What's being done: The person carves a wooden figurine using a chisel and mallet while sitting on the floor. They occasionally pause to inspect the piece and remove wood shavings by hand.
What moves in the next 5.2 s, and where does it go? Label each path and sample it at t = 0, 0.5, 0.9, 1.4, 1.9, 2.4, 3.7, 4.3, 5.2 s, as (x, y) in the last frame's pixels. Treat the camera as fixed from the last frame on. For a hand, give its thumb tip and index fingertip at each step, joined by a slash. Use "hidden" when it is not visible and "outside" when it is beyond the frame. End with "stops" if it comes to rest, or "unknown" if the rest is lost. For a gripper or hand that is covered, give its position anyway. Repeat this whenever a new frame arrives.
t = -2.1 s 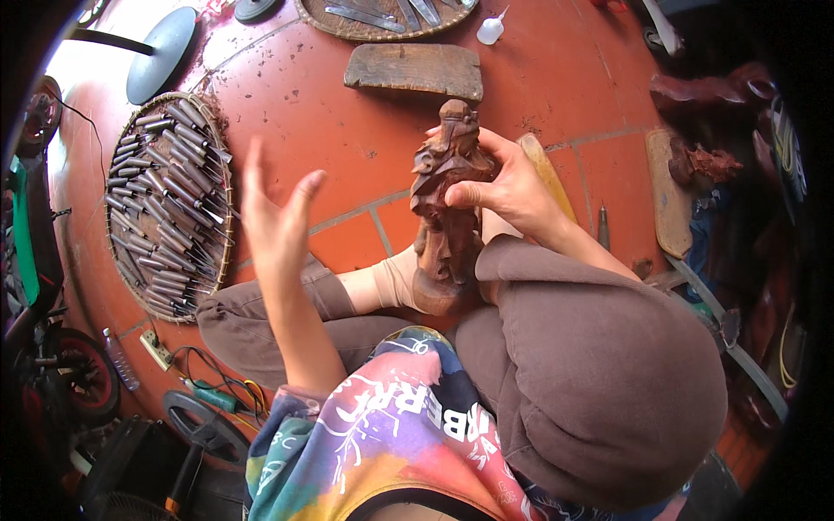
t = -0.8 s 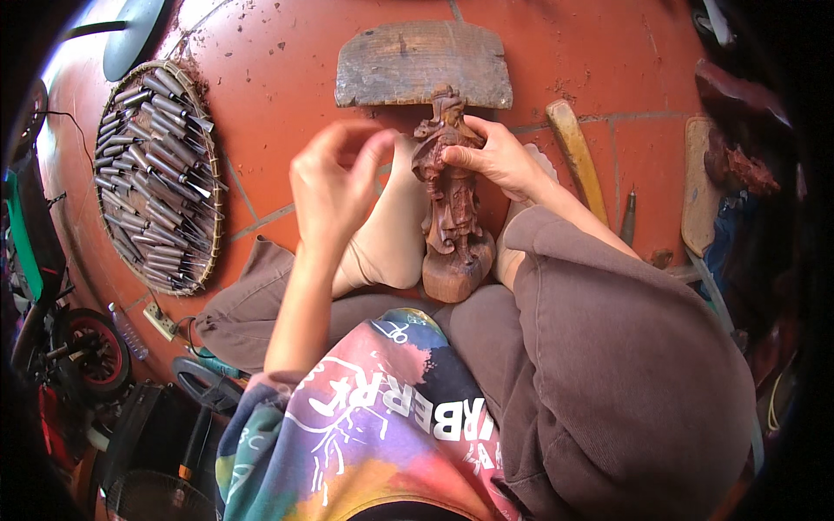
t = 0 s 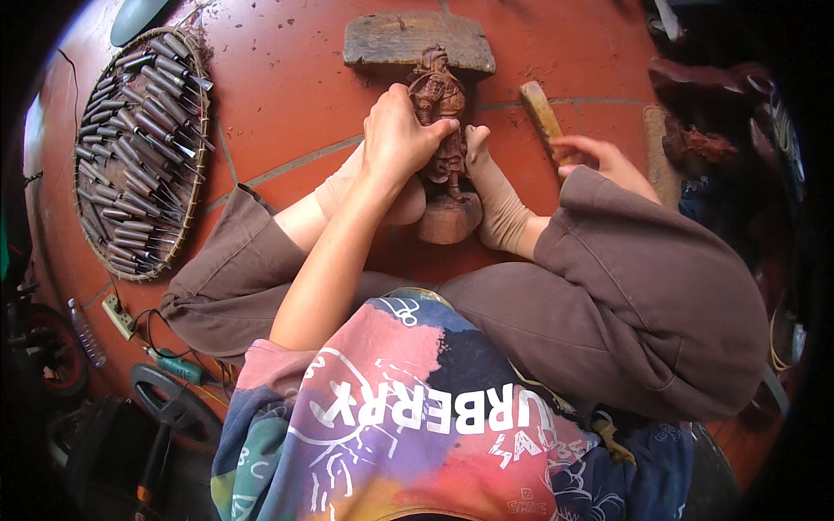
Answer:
carved wooden figurine: (446, 154) (443, 139) (445, 133) (470, 130) (455, 127) stops
wooden club mallet: (547, 126) (547, 126) (548, 129) (645, 116) (638, 124) (554, 213) (544, 223) (541, 228) (543, 234)
left hand: (452, 126)/(410, 108) (447, 137)/(414, 114) (450, 126)/(414, 118) (460, 114)/(433, 95) (432, 114)/(412, 110) (152, 180)/(155, 185) (178, 185)/(176, 197) (153, 182)/(146, 177) (169, 153)/(165, 170)
right hand: (559, 170)/(550, 145) (472, 180)/(482, 173) (429, 164)/(450, 168) (462, 116)/(416, 136) (474, 119)/(458, 117) (588, 236)/(583, 202) (584, 244)/(576, 207) (588, 245)/(595, 210) (592, 257)/(594, 213)

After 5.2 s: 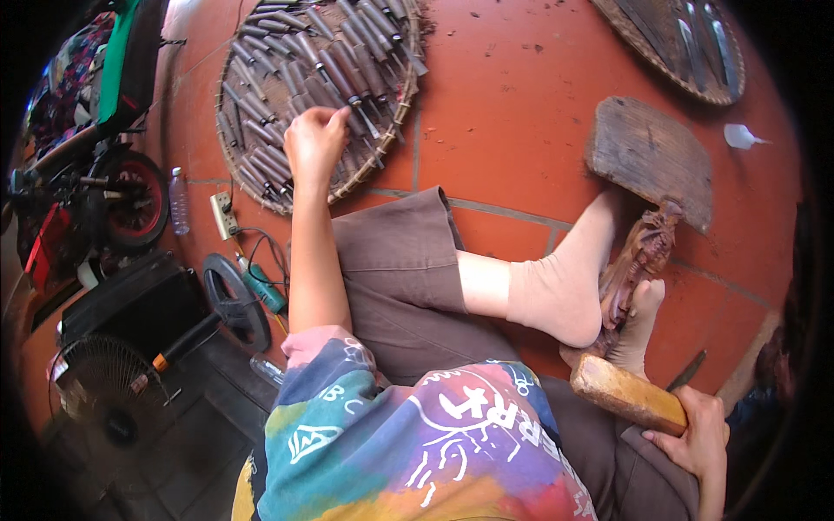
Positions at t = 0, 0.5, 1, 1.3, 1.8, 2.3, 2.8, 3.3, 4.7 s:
wooden club mallet: (632, 396) (635, 399) (632, 397) (629, 399) (628, 401) (630, 399) (694, 340) hidden hidden
dark-handled chisel: hidden (366, 84) (623, 128) (656, 177) (653, 189) (657, 192) (654, 192) (658, 195) (645, 166)
left hand: (344, 116)/(333, 129) (381, 101)/(382, 90) (631, 160)/(631, 151) (651, 168)/(646, 161) (654, 171)/(649, 166) (654, 171)/(650, 166) (659, 171)/(654, 163) (663, 178)/(657, 168) (642, 181)/(653, 179)
right hand: (646, 441)/(674, 409) (652, 438)/(674, 406) (652, 436)/(673, 403) (649, 437)/(673, 404) (649, 436)/(673, 404) (651, 436)/(676, 400) (683, 405)/(706, 356) (591, 296)/(614, 273) (595, 287)/(610, 287)

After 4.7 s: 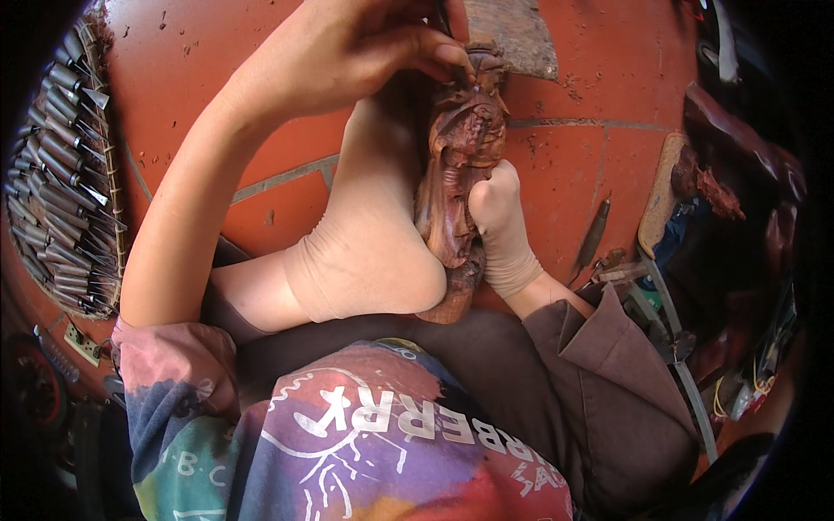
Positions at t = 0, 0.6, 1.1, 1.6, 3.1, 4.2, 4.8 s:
dark-handled chisel: (446, 26) (460, 35) (465, 51) (479, 64) (477, 62) (478, 76) (516, 73)
left hand: (448, 50)/(466, 41) (464, 14)/outside (469, 33)/(463, 4) (484, 30)/(469, 10) (480, 33)/(461, 16) (496, 50)/(476, 22) (480, 54)/(490, 22)

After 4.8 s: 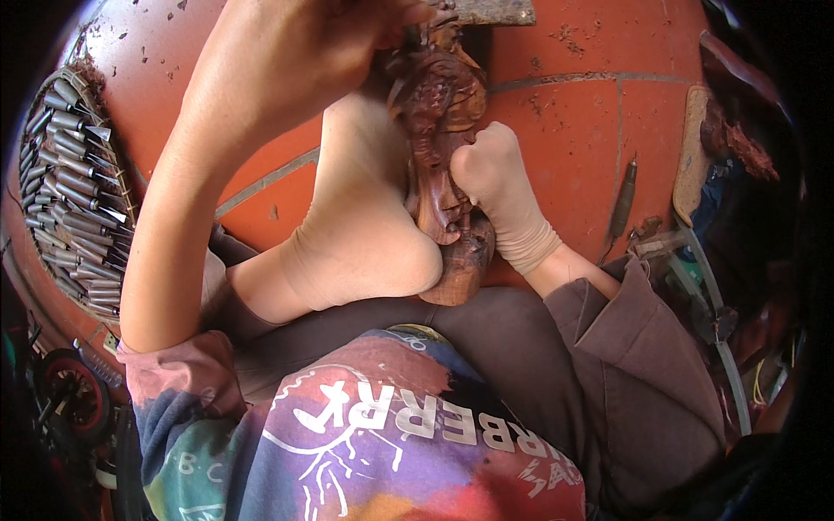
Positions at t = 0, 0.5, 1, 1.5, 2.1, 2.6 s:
wooden club mallet: hidden hidden hidden (616, 343) (661, 378) (659, 368)
dark-handled chisel: (440, 17) (478, 3) outside (116, 144) (435, 141) (430, 180)
left hand: (396, 12)/outside (413, 10)/outside (437, 23)/(445, 2) (263, 109)/(245, 95) (577, 364)/(549, 289) (519, 359)/(479, 273)
right hand: (440, 170)/(454, 173) (439, 166)/(450, 169) (617, 237)/(628, 213) (679, 319)/(691, 272) (676, 335)/(683, 303) (676, 328)/(681, 298)

